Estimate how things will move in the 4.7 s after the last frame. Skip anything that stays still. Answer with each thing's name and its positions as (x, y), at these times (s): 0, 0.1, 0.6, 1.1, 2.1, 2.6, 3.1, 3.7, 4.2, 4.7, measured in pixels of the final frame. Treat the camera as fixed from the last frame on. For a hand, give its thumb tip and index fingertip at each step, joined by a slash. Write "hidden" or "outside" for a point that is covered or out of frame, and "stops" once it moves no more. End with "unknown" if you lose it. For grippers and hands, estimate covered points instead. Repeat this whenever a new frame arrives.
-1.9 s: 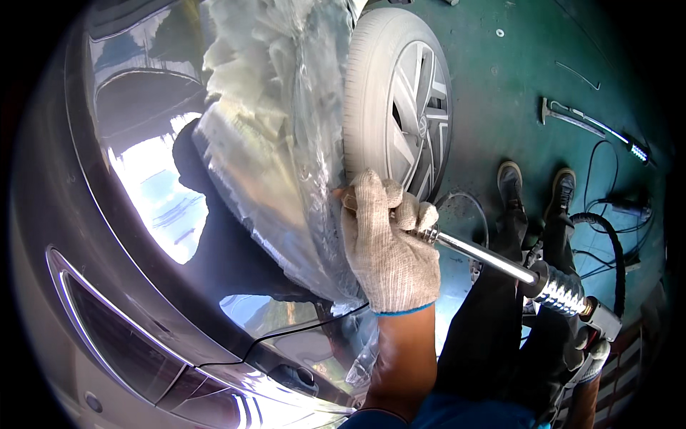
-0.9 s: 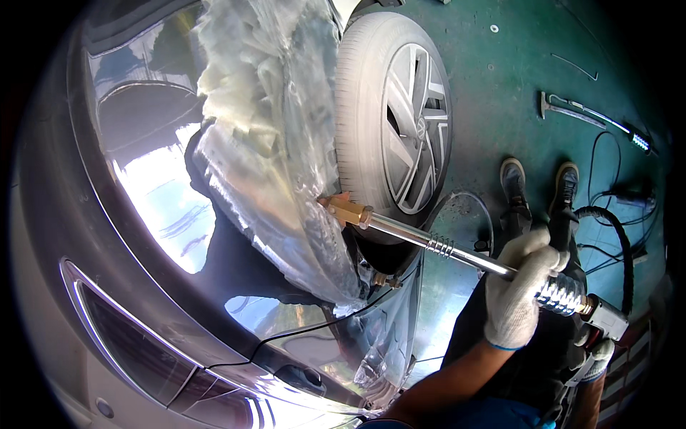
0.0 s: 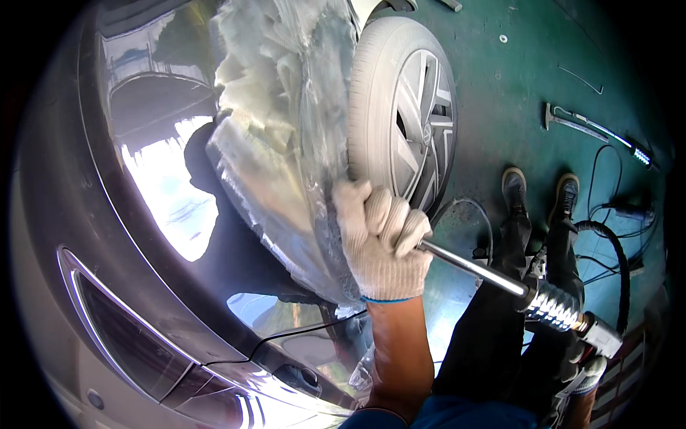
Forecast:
chrome slide-hammer dent puller gun: (480, 271) (477, 274) (481, 259) (481, 257) (485, 257) (485, 261) (482, 256) (493, 262) (485, 258) (484, 260)
left hand: (330, 202)/(360, 210) (315, 217)/(347, 229) (364, 175)/(362, 183) (357, 187)/(369, 173) (360, 194)/(382, 179) (366, 181)/(374, 186) (363, 177)/(359, 191) (503, 225)/(513, 226) (369, 196)/(390, 190) (365, 178)/(369, 186)
right hand: (589, 364)/(575, 357) (586, 366)/(571, 358) (592, 353)/(576, 348) (597, 352)/(581, 343) (598, 356)/(582, 349) (597, 351)/(582, 346) (599, 351)/(583, 349) (595, 354)/(582, 339) (597, 354)/(584, 343) (598, 349)/(580, 346)

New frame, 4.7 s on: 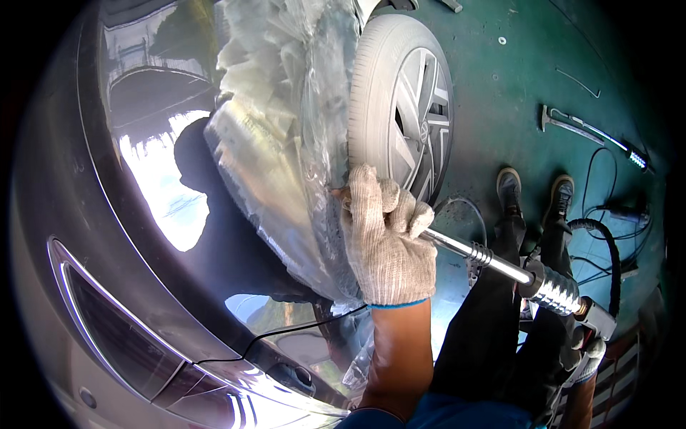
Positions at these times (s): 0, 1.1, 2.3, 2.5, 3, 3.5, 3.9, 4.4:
left hand: (362, 166)/(365, 175) (526, 232)/(533, 237) (365, 164)/(374, 167) (360, 165)/(364, 169) (351, 175)/(368, 167) (476, 196)/(489, 223) (435, 199)/(455, 174) (357, 158)/(376, 163)

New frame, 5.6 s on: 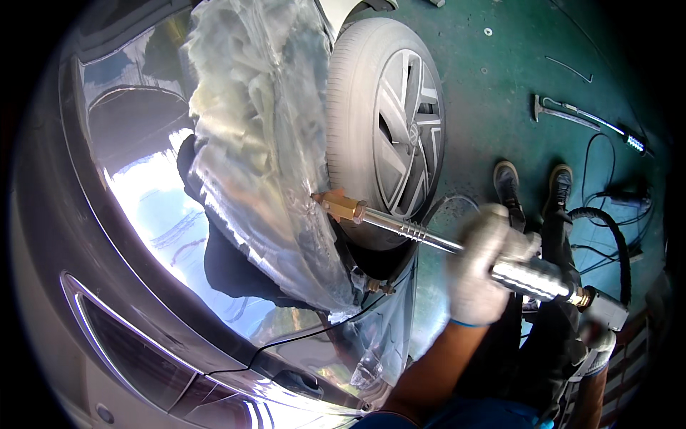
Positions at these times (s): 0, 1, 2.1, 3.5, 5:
chrome slide-hammer dent puller gun: (475, 254) (467, 247) (463, 246) (476, 254) (472, 254)
left hand: (483, 212)/(491, 223) (316, 187)/(332, 193) (323, 180)/(319, 186) (538, 253)/(545, 237) (453, 204)/(480, 209)
right hand: (594, 333)/(583, 317) (599, 336)/(581, 331) (606, 331)/(590, 331) (597, 337)/(585, 328) (588, 338)/(576, 315)

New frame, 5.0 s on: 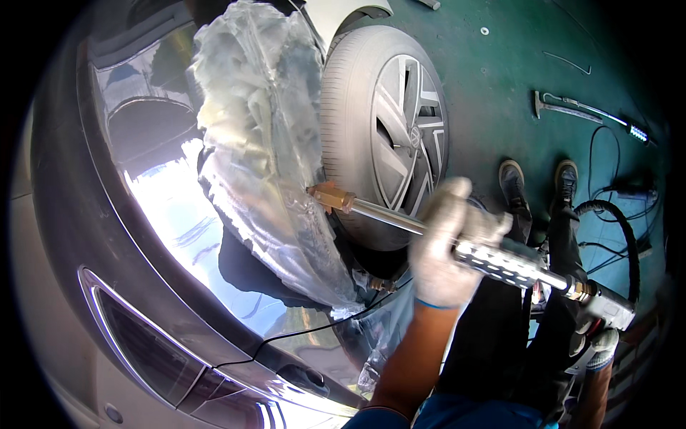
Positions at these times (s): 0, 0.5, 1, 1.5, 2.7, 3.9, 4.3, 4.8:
chrome slide-hammer dent puller gun: (478, 250) (476, 244) (476, 240) (469, 244) (464, 258) stops
left hand: (452, 198)/(476, 202) (361, 193)/(382, 178) (337, 167)/(347, 179) (335, 175)/(343, 182) (489, 245)/(494, 233) (516, 258)/(523, 240) (520, 261)/(526, 241) (519, 265)/(526, 248)
right hand: (594, 342)/(584, 318) (602, 338)/(592, 330) (603, 340)/(592, 322) (598, 341)/(584, 319) (588, 356)/(574, 336) (585, 358)/(570, 347) stops

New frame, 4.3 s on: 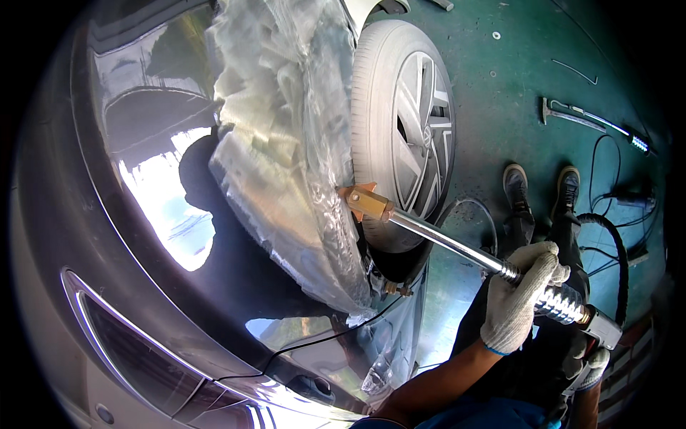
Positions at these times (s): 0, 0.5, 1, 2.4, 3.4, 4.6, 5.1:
chrome slide-hammer dent puller gun: (485, 260) (483, 260) (482, 260) (484, 264) (484, 259) (488, 262) (489, 239)
left hand: (546, 266)/(550, 246) (544, 270)/(551, 252) (543, 270)/(550, 250) (336, 187)/(356, 200) (345, 185)/(363, 170) (330, 195)/(357, 215) (373, 156)/(359, 168)
right hand: (595, 358)/(579, 351) (593, 360)/(580, 350) (594, 362)/(580, 349) (594, 354)/(580, 340) (599, 342)/(583, 335) (595, 346)/(580, 335) (601, 331)/(587, 319)

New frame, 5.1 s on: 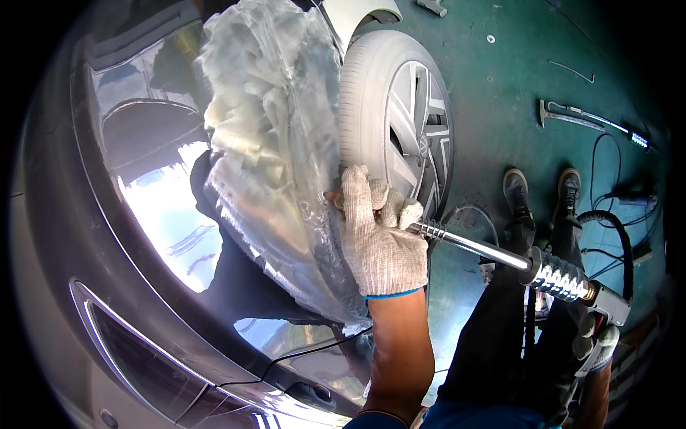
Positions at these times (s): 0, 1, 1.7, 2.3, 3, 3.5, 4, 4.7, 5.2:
chrome slide-hammer dent puller gun: (483, 249) (487, 255) (481, 258) (486, 244) (493, 248) (493, 245) (488, 236) (498, 239) (505, 244)
left hand: (362, 172)/(350, 183) (476, 203)/(487, 237) (309, 209)/(333, 219) (347, 171)/(351, 167) (505, 204)/(509, 225) (336, 172)/(358, 175) (347, 152)/(355, 174) (465, 205)/(483, 205) (530, 223)/(544, 204)
right hand: (603, 337)/(589, 324) (604, 339)/(590, 329) (604, 348)/(587, 337) (613, 335)/(599, 332) (611, 338)/(597, 319) (613, 342)/(599, 331) (616, 332)/(599, 326) (616, 333)/(600, 319) (612, 328)/(595, 314)

